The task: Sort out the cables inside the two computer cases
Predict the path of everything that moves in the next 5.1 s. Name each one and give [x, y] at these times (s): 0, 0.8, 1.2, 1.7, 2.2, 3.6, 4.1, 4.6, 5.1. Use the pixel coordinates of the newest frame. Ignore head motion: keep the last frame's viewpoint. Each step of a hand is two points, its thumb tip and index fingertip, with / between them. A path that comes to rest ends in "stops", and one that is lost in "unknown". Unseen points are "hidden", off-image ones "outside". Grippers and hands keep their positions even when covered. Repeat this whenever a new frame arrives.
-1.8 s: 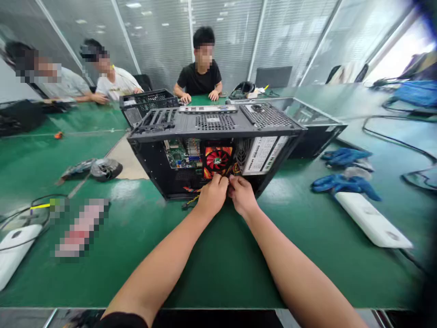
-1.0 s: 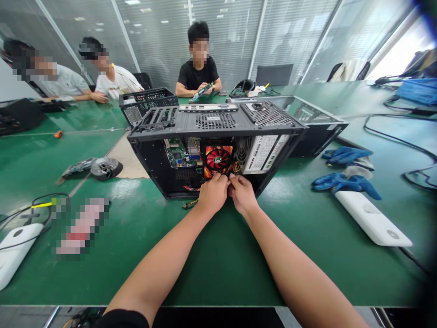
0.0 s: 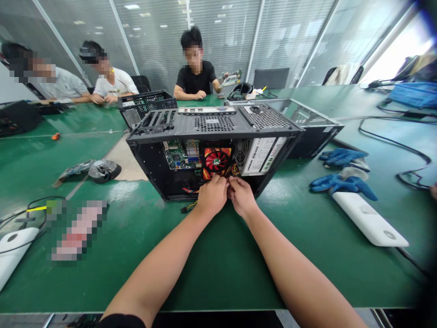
yellow and black twisted cable: [194, 204] [190, 204] [219, 185] [215, 189] [208, 196] stops
red and black power cable: [188, 191] [188, 191] [188, 191] [193, 188] [197, 184] [198, 185] [195, 171] stops
left hand: [227, 184]/[224, 186] [220, 183]/[219, 184] [216, 183]/[213, 181] [215, 174]/[209, 178] [195, 147]/[195, 149] [189, 168]/[192, 174] [193, 169]/[197, 175] [200, 172]/[193, 166] [196, 171]/[195, 172]
right hand: [228, 176]/[232, 184] [225, 182]/[224, 185] [223, 189]/[220, 194] [220, 192]/[218, 197] [220, 191]/[217, 196] [210, 183]/[210, 190] [192, 157]/[191, 165] [194, 156]/[194, 163] [194, 156]/[196, 163]

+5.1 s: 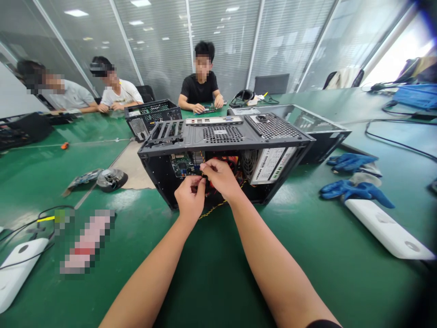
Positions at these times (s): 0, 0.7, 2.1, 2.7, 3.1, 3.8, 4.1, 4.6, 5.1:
left hand: [203, 180]/[203, 181] [201, 183]/[198, 182] [198, 179]/[196, 183] [193, 174]/[199, 185] [199, 179]/[202, 185] [199, 181]/[200, 183] [198, 179]/[200, 183] [196, 177]/[202, 185] [200, 181]/[197, 179]

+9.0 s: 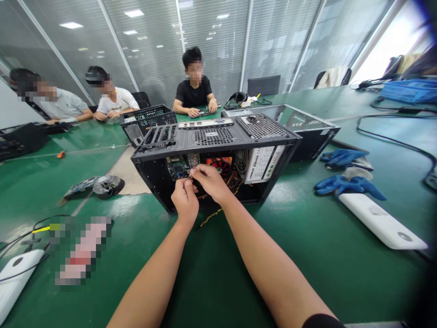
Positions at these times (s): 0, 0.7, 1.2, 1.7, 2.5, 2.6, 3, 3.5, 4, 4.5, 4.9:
left hand: [187, 180]/[192, 183] [191, 182]/[191, 181] [191, 182]/[193, 181] [194, 181]/[192, 182] [195, 180]/[190, 181] [190, 179]/[191, 181] [195, 179]/[196, 184] [197, 181]/[191, 181] [199, 182]/[193, 183] [191, 180]/[194, 184] [191, 178]/[197, 186]

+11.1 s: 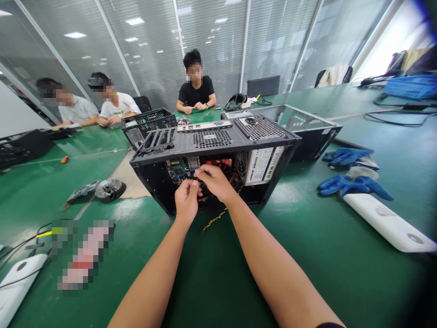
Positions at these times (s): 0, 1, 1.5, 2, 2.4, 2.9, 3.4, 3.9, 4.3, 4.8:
left hand: [197, 182]/[199, 187] [202, 185]/[198, 188] [198, 182]/[199, 185] [193, 178]/[199, 187] [192, 176]/[199, 187] [195, 182]/[193, 178] [194, 182]/[195, 179] stops

